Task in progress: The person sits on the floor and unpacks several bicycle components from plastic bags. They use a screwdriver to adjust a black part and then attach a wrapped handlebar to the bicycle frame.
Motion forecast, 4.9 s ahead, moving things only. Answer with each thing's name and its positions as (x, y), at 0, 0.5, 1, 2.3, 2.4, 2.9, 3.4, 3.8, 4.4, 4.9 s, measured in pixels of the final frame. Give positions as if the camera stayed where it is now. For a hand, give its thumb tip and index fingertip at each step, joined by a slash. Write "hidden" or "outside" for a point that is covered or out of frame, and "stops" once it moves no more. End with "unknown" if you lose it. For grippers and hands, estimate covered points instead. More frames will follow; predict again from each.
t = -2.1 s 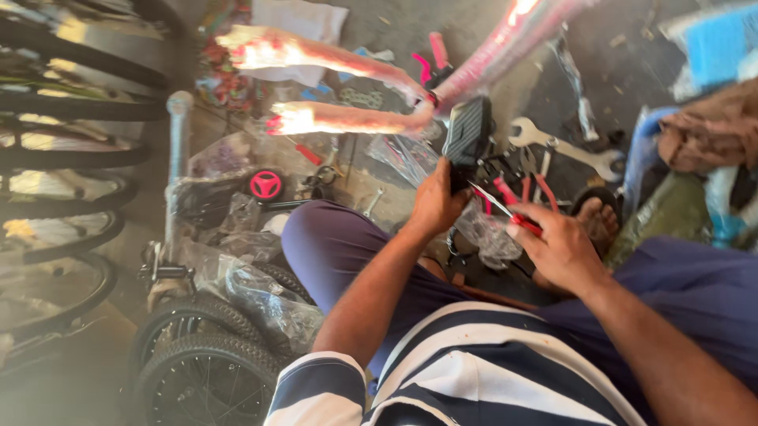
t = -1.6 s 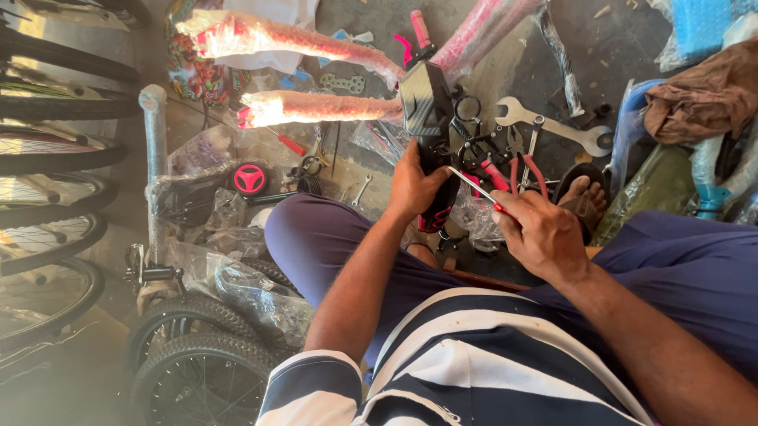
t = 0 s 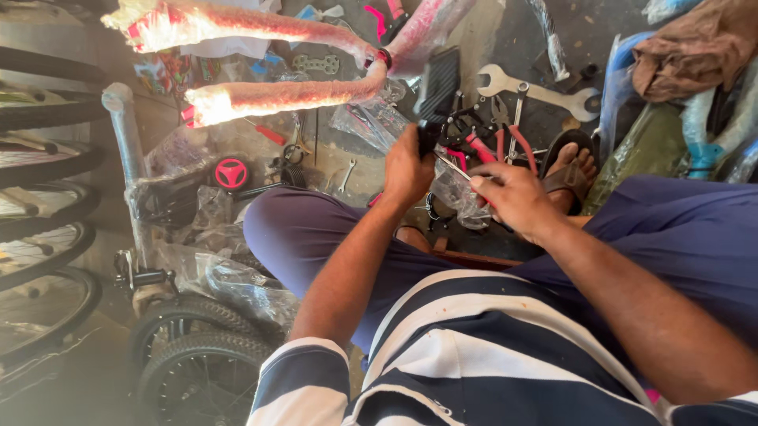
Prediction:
red-handled screwdriver: (469, 179) (505, 151) (525, 125) (492, 161) (487, 156) (502, 149) (515, 143) (525, 138) (612, 111) (656, 85)
black and pink mudguard: (435, 106) (380, 185) (369, 189) stops
black and pink mudguard: (377, 125) (377, 125) (377, 125) (477, 161) (478, 158) (473, 161) (497, 158) (484, 131) (469, 123) (528, 144)
long clear plastic bag: (445, 180) (445, 180) (440, 150) (498, 163) (500, 166) (485, 160) (504, 157) (497, 131) (497, 113) (310, 140)
left hand: (429, 150)/(420, 134) (375, 172)/(375, 167) (476, 195)/(473, 191) (460, 140)/(454, 118) (459, 139)/(453, 119) (455, 131)/(449, 124) (485, 148)/(477, 137) (482, 162)/(470, 127) (309, 144)/(317, 136) (240, 225)/(235, 226)
right hand: (475, 183)/(471, 175) (521, 170)/(522, 154) (512, 143)/(529, 135) (477, 169)/(476, 160) (478, 164)/(482, 159) (489, 173)/(494, 162) (500, 177)/(495, 164) (525, 155)/(523, 148) (585, 131)/(580, 117) (621, 107)/(625, 94)

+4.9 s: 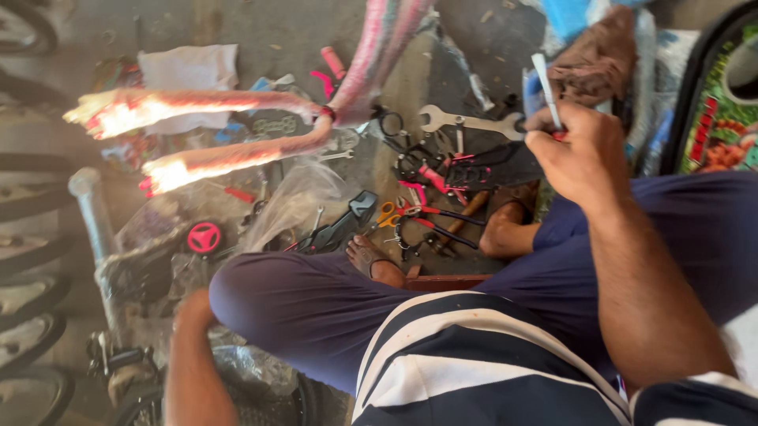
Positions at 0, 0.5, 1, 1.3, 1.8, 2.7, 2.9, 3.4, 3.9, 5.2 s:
red-handled screwdriver: (553, 112) (465, 145) (479, 218) (435, 251) (418, 214) (419, 215) (419, 215) (398, 251) (398, 256) (398, 248)
black and pink mudguard: (464, 174) (429, 210) (400, 240) (391, 242) (401, 247) (407, 247) (404, 249) (355, 246) (358, 243) (359, 235)
left hand: (217, 288)/(212, 290) (462, 245)/(439, 191) (391, 232)/(380, 220) (391, 238)/(377, 222) (334, 218)/(360, 203) (382, 237)/(370, 222) (374, 232)/(361, 219) (359, 238)/(346, 233) (363, 238)/(351, 234) (367, 234)/(354, 228)
right hand: (531, 133)/(532, 122) (430, 176)/(439, 154) (474, 236)/(459, 213) (449, 265)/(440, 238) (410, 242)/(434, 226) (419, 233)/(427, 228) (417, 235)/(428, 221) (416, 265)/(401, 249) (419, 270)/(394, 251) (419, 258)/(400, 239)

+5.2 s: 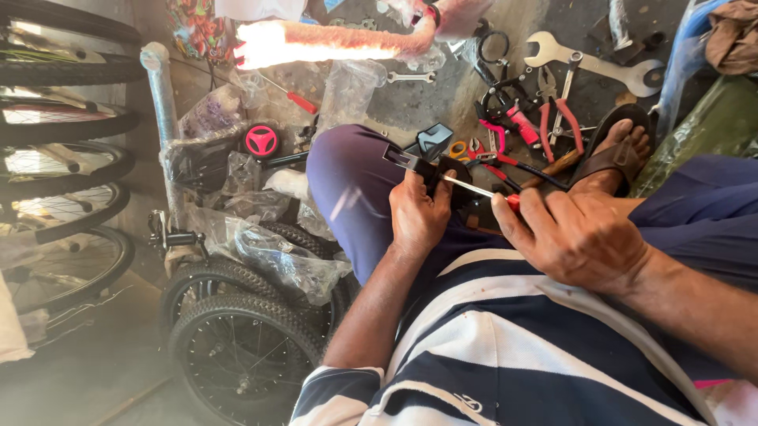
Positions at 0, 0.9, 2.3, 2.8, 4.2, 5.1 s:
red-handled screwdriver: (497, 198) (487, 198) (496, 194) (500, 198) (539, 135) outside
black and pink mudguard: (441, 175) (445, 182) (443, 176) (441, 175) (424, 157) outside
left hand: (450, 175)/(437, 166) (446, 178)/(436, 168) (447, 181)/(436, 157) (446, 183)/(438, 158) (425, 164)/(409, 152) (520, 121)/(514, 120)
right hand: (519, 214)/(504, 187) (505, 200)/(503, 193) (510, 217)/(509, 195) (519, 210)/(505, 192) (554, 160)/(555, 118) outside

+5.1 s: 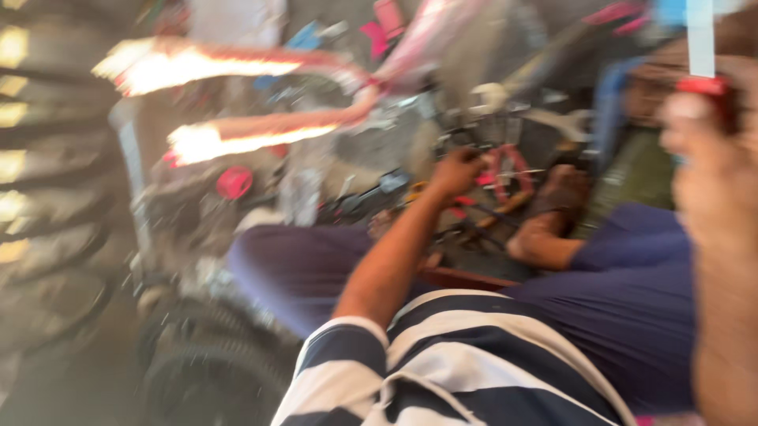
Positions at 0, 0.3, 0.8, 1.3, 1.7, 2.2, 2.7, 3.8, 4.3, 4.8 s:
red-handled screwdriver: (701, 80) (550, 153) (513, 212) (492, 213) (500, 214) (514, 216) stops
black and pink mudguard: (367, 198) (367, 198) (367, 198) (432, 173) hidden outside (735, 163) (604, 211) (523, 308) (645, 233)
long clear plastic bag: (303, 183) (303, 183) (329, 134) (407, 152) (591, 63) (454, 247) (566, 339) (445, 184) (341, 292) (519, 188)
left hand: (484, 159)/(480, 156) (415, 155)/(404, 149) (372, 157)/(347, 165) (417, 196)/(409, 169) (451, 153)/(421, 106) (401, 143)/(407, 133) (452, 196)/(462, 184) (396, 149)/(398, 124) (406, 155)/(400, 108) (488, 187)/(509, 115)
right hand: (671, 117)/(682, 96) (557, 173)/(563, 156) (539, 229)/(522, 209) (514, 221)/(508, 212) (466, 228)/(474, 154) (641, 144)/(735, 58) (601, 146)/(707, 49) (580, 212)/(608, 100) (573, 220)/(552, 139) (576, 177)/(577, 115)

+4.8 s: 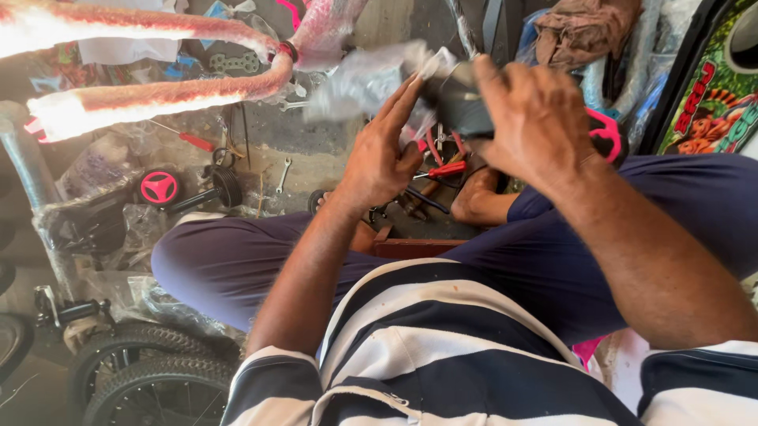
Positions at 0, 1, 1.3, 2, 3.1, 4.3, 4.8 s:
black and pink mudguard: (480, 104) (463, 172) (438, 139) (426, 136) (416, 144) (425, 176) (439, 170)
long clear plastic bag: (367, 85) (388, 120) (408, 134) (452, 114) (424, 133) (425, 164) (436, 160)
left hand: (407, 148)/(413, 70) (430, 210)/(437, 126) (400, 186)/(400, 103) (394, 164)/(410, 123) (348, 142)/(330, 106) (424, 140)/(414, 134) (415, 156)/(418, 144)
right hand: (485, 128)/(476, 65) (455, 156)/(441, 100) (475, 104)/(472, 99) (528, 47)/(523, 55) (498, 113)/(515, 101) (442, 130)/(433, 119) (432, 129)/(424, 126)

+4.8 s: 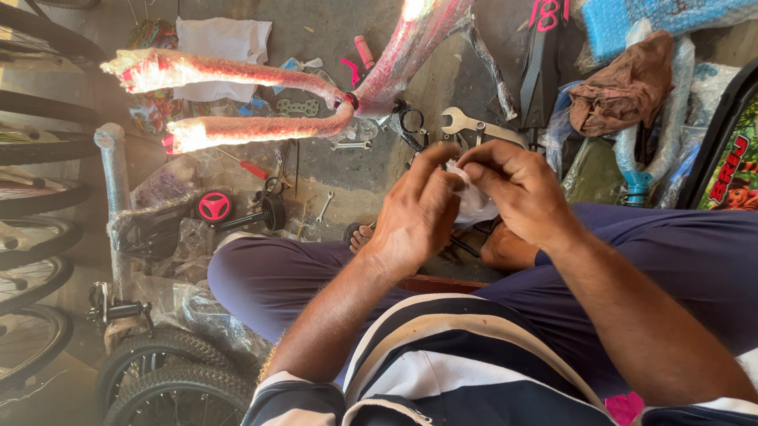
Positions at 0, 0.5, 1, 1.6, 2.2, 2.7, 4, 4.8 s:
black and pink mudguard: (471, 207) (452, 215) (448, 206) (444, 204) (443, 230) (449, 225) (446, 226) (448, 211)
long clear plastic bag: (470, 198) (456, 204) (451, 197) (445, 190) (442, 226) (450, 218) (447, 219) (450, 199)
left hand: (453, 192)/(458, 181) (445, 177)/(438, 172) (433, 168)/(424, 169) (418, 182)/(421, 168) (444, 194)/(448, 179) (444, 209)/(446, 190) (442, 196)/(445, 182) (435, 183)/(431, 175)
right hand: (468, 171)/(461, 168) (461, 194)/(463, 168) (469, 180)/(473, 173) (469, 151)/(479, 148) (460, 195)/(443, 191) (459, 189)/(452, 193) (467, 195)/(450, 192) (461, 185)/(458, 176)

